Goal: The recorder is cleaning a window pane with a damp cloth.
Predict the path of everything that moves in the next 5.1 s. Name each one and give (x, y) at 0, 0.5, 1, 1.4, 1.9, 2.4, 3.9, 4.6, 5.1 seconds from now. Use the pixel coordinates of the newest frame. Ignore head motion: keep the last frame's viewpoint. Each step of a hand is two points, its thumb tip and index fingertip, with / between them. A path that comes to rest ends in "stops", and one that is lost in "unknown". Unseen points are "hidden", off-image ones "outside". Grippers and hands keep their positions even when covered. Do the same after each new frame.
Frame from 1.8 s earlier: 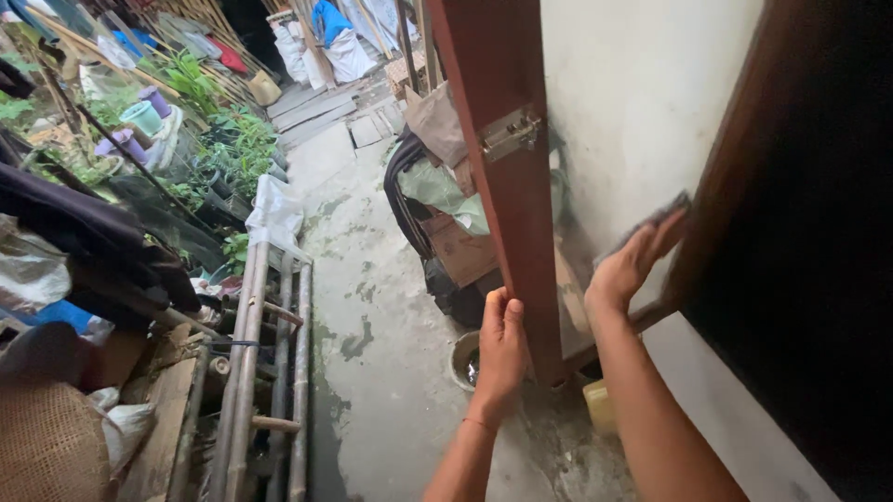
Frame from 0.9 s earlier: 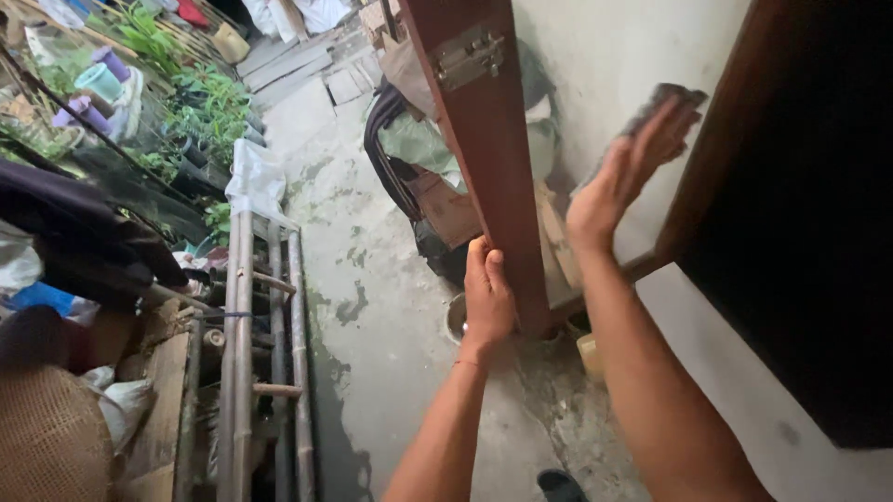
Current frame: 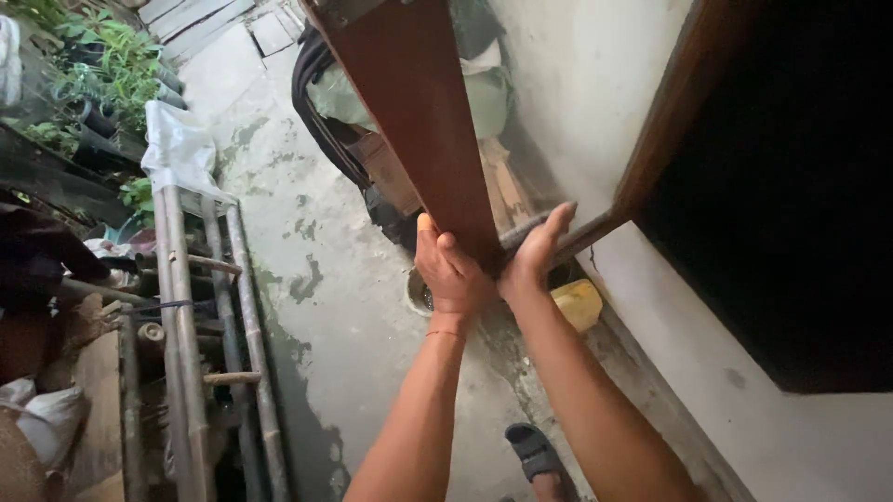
dark grey cloth: (533, 227) (583, 178) (562, 111) (605, 104) (544, 92) (593, 112) (608, 26) (588, 215) (539, 254)
wood-framed glass window sash: (544, 49) (550, 40) (567, 32) (567, 32) (556, 20) (541, 18) (543, 17) (542, 20) (544, 13)
left hand: (444, 232)/(453, 220) (448, 225)/(453, 207) (461, 210)/(412, 181) (487, 89)/(495, 54) (469, 120)/(480, 89) (459, 119)/(468, 95) (456, 133)/(479, 96) (464, 125)/(485, 102) (459, 129)/(481, 106)
right hand: (569, 209)/(558, 210) (592, 169)/(627, 157) (544, 146)/(589, 91) (593, 106)/(638, 73) (507, 137)/(517, 86) (562, 134)/(605, 88) (563, 80)/(589, 15) (596, 206)/(615, 198) (555, 233)/(550, 239)

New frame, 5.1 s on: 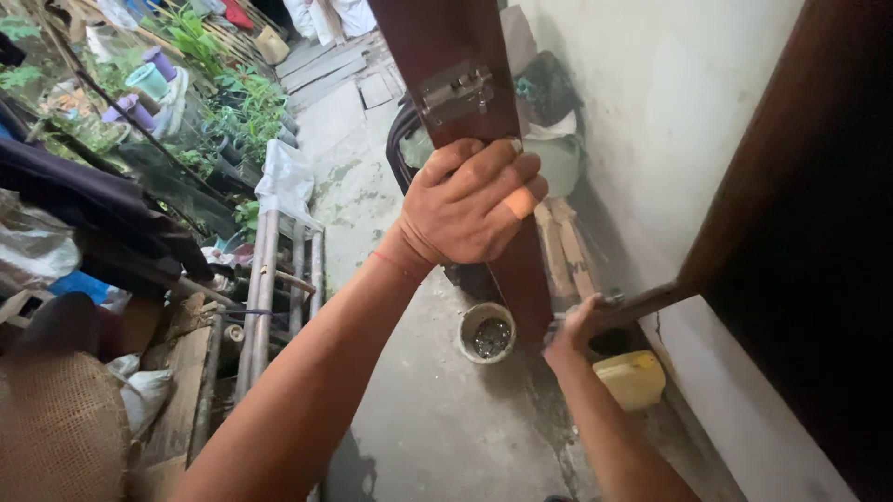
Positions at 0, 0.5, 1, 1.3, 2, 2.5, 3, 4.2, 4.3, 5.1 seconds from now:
dark grey cloth: (583, 312) (555, 285) (635, 60) (710, 114) outside (577, 132) outside outside outside outside
wood-framed glass window sash: (614, 98) (620, 89) (609, 65) (602, 66) (585, 44) (603, 18) outside outside outside outside
left hand: (514, 197)/(539, 180) (520, 201)/(540, 177) (512, 204)/(532, 183) (509, 207)/(525, 181) (497, 220)/(515, 197) (511, 224)/(528, 194) (513, 219)/(531, 187) (511, 215)/(504, 180) (513, 216)/(505, 186) (500, 212)/(501, 185)
right hand: (603, 294)/(597, 298) (606, 246)/(572, 246) (604, 102)/(622, 30) (677, 128)/(737, 72) (640, 3)/outside (525, 192)/(532, 134) outside outside outside outside

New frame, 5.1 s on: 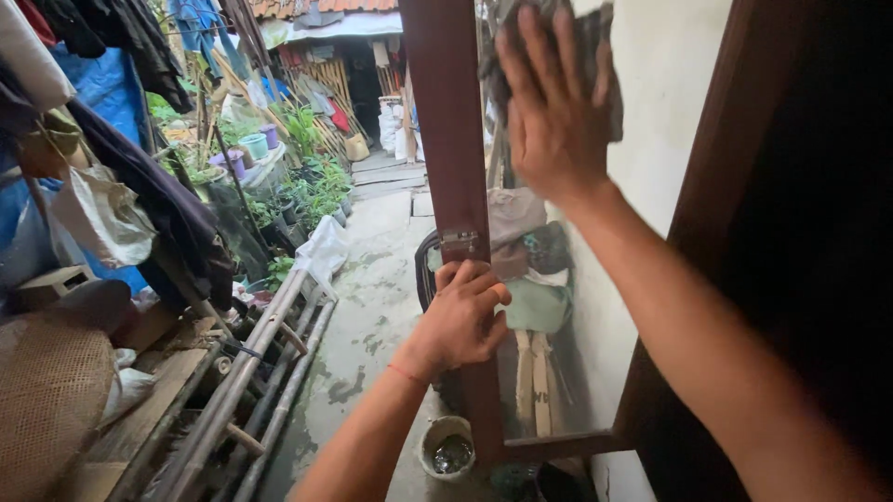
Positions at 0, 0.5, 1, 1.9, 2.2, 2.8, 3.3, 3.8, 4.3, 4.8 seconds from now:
dark grey cloth: (553, 70) (661, 113) (575, 182) outside (609, 112) outside (666, 16) outside outside (602, 78)
wood-framed glass window sash: (579, 188) (575, 185) (584, 179) (601, 148) (597, 150) (601, 143) (601, 137) (603, 132) (604, 116) (620, 82)
left hand: (498, 321)/(503, 304) (513, 245)/(512, 215) (481, 150)/(463, 85) (475, 147)/(466, 82) (473, 149)/(463, 84) (487, 152)/(467, 89) (470, 152)/(478, 116) (474, 153)/(481, 114) (493, 136)/(475, 93) (492, 17)/outside
right hand: (518, 97)/(507, 33) (618, 133)/(647, 71) (545, 204)/(551, 149) outside (569, 136)/(575, 65) outside (620, 35)/outside outside outside (558, 114)/(562, 35)

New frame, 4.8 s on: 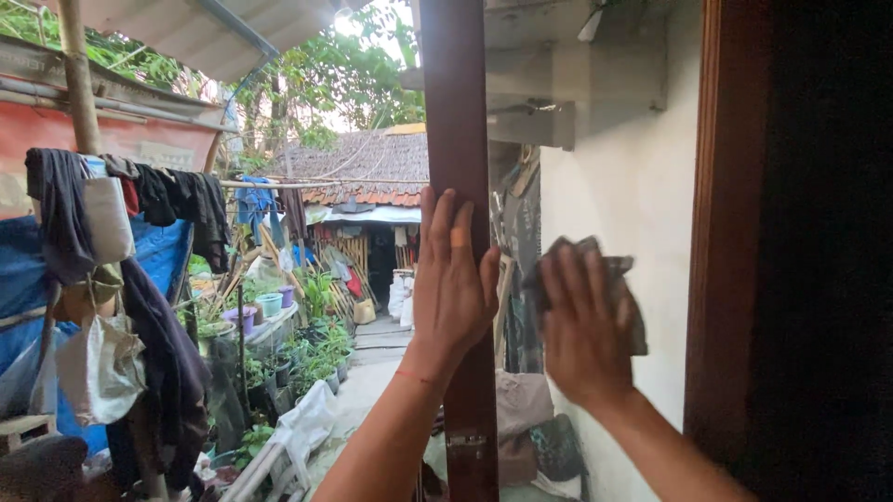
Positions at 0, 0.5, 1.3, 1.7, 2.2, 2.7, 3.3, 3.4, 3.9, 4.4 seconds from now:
dark grey cloth: (583, 293) (566, 147) (564, 227) (577, 94) (669, 141) (564, 263) (575, 56) (618, 50) (579, 238) (548, 82)
wood-framed glass window sash: (592, 307) (596, 302) (596, 306) (598, 304) (600, 307) (600, 310) (594, 277) (593, 272) (589, 271) (585, 268)
left hand: (494, 249)/(463, 202) (497, 256)/(469, 209) (497, 260)/(468, 212) (503, 264)/(471, 216) (504, 262)/(473, 214) (502, 263)/(472, 213) (506, 269)/(476, 219) stops
right hand: (548, 314)/(550, 259) (525, 158)/(518, 98) (522, 251)/(514, 195) (537, 110)/(534, 46) (630, 146)/(646, 85) (523, 285)/(520, 232) (540, 78)/(535, 14) (576, 57)/outside (552, 264)/(544, 206) (515, 99)/(505, 47)

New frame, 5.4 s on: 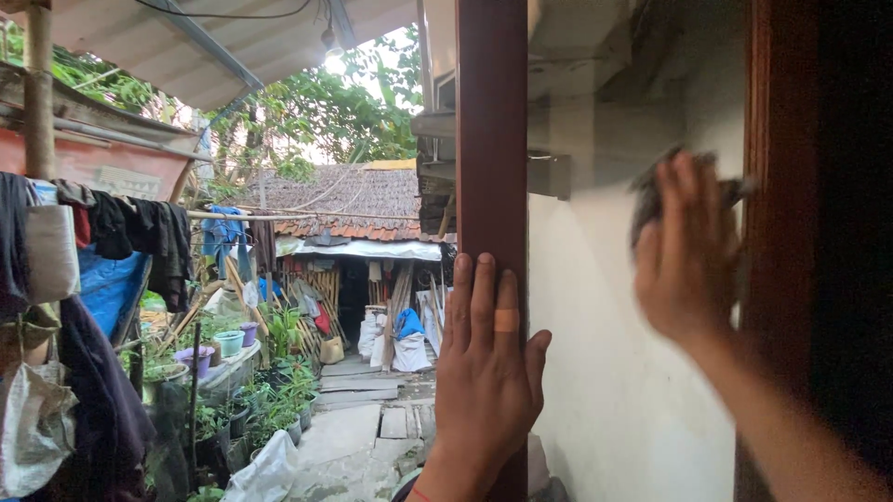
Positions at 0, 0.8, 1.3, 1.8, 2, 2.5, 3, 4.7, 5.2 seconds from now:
dark grey cloth: (687, 209) (536, 34) (564, 23) (708, 120) (708, 241) (630, 485) (657, 380) (657, 489) (633, 496)
wood-framed glass window sash: (635, 342) (635, 340) (636, 336) (635, 353) (637, 358) (640, 404) (633, 441) (562, 501) (562, 501)
left hand: (544, 337)/(505, 274) (546, 345)/(502, 278) (541, 343)/(500, 278) (540, 343)/(501, 279) (543, 345)/(507, 282) (540, 386)/(517, 322) (532, 421)/(517, 360) outside unknown
right hand: (650, 228)/(669, 166) (556, 40)/outside (576, 17)/(584, 41) (682, 124)/(701, 74) (664, 249)/(680, 188) (591, 501)/(604, 442) (616, 394)/(625, 339) outside/(664, 462) outside/(636, 471)

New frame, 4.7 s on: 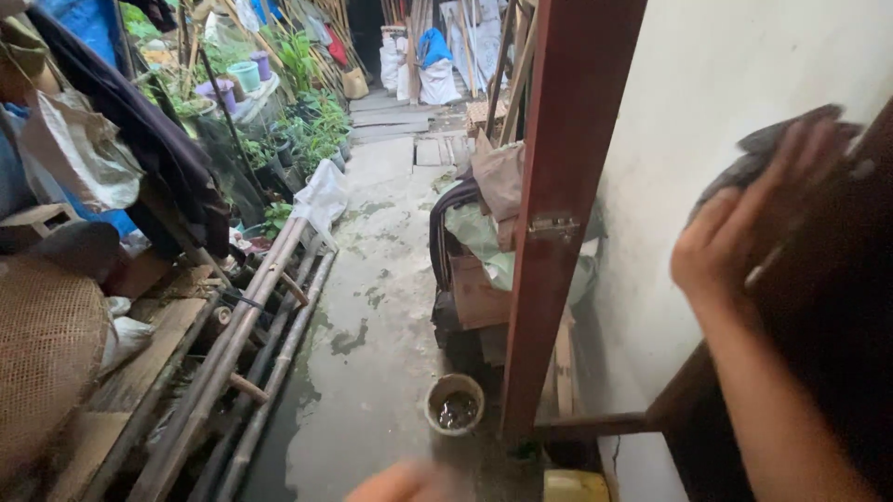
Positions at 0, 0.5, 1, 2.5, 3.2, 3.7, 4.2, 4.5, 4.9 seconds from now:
dark grey cloth: (770, 160) (734, 171) (706, 177) (814, 103) (743, 126) (607, 291) (685, 213) (562, 311) (641, 215)
wood-framed glass window sash: (670, 174) (670, 174) (670, 174) (683, 149) (686, 154) (659, 168) (638, 170) (615, 182) (622, 175)
right hand: (734, 178)/(793, 128) (696, 186)/(750, 142) (657, 191)/(694, 137) (753, 124)/(823, 57) (670, 157)/(714, 87) (586, 296)/(617, 262) (666, 222)/(722, 184) (547, 308)/(588, 288) (607, 230)/(647, 191)

